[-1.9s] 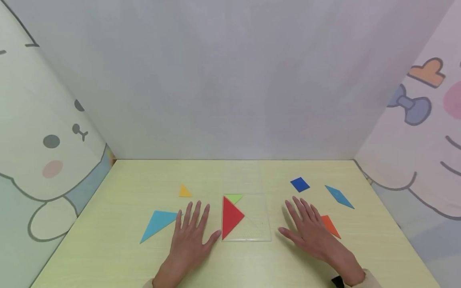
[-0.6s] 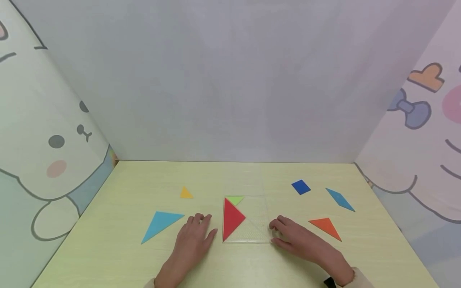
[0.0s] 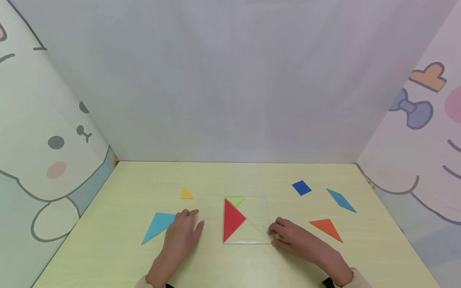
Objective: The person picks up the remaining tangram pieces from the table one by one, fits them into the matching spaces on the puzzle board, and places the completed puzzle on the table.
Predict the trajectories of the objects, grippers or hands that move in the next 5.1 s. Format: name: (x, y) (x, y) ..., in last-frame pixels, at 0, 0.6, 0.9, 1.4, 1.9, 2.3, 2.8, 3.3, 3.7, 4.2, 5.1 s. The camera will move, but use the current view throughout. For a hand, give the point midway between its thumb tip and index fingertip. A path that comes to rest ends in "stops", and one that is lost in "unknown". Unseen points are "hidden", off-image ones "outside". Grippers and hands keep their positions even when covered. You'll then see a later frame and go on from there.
large light blue triangle: (161, 223) (161, 223) (161, 223) (161, 223) (161, 223) (163, 220) (162, 220) (162, 219) (168, 221) (175, 220) (188, 217)
left hand: (198, 222) (186, 219) (180, 218) (173, 216) (167, 216) (164, 219) (162, 222) (163, 220) (162, 217) (167, 214) (182, 210)

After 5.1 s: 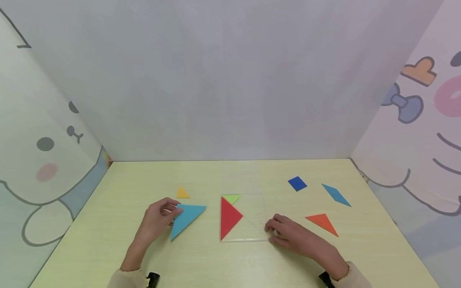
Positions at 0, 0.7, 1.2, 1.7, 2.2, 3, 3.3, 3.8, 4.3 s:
large light blue triangle: (184, 218) (204, 217) (216, 218) (227, 222) (237, 228) (244, 231) stops
left hand: (178, 210) (199, 210) (211, 211) (225, 214) (236, 219) (245, 222) stops

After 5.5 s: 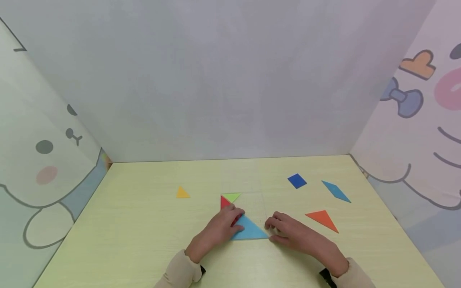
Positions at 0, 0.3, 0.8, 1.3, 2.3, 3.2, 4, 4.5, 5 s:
left hand: (244, 224) (238, 223) (231, 228) (228, 234) stops
right hand: (269, 239) (269, 239) (269, 239) (269, 238) (269, 236) (275, 217) (282, 201) (288, 198) (299, 195)

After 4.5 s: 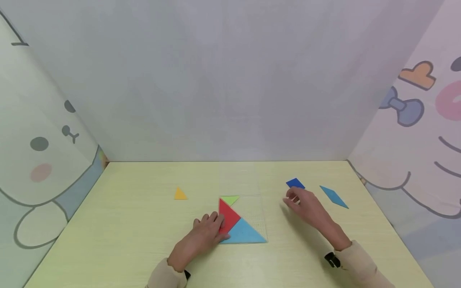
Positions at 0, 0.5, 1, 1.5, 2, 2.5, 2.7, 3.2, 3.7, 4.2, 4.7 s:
right hand: (287, 202) (298, 200) (308, 199) (317, 197) (328, 195) (337, 196) stops

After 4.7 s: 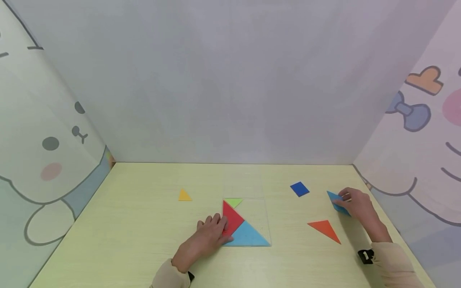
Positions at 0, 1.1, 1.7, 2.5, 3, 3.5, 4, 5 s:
blue parallelogram: (339, 203) (327, 205) (318, 206) (305, 209) (295, 212) (286, 215) (277, 219) (268, 224)
right hand: (342, 202) (329, 201) (319, 202) (307, 206) (297, 208) (287, 211) (278, 215) (268, 220)

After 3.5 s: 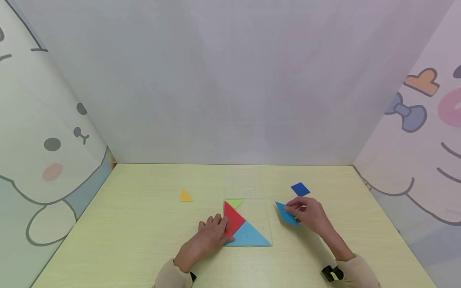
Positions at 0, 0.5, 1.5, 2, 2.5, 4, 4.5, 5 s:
blue parallelogram: (287, 214) (278, 219) (269, 223) (267, 224) (266, 224) stops
right hand: (288, 211) (278, 215) (269, 220) (268, 220) (267, 222) (266, 225) stops

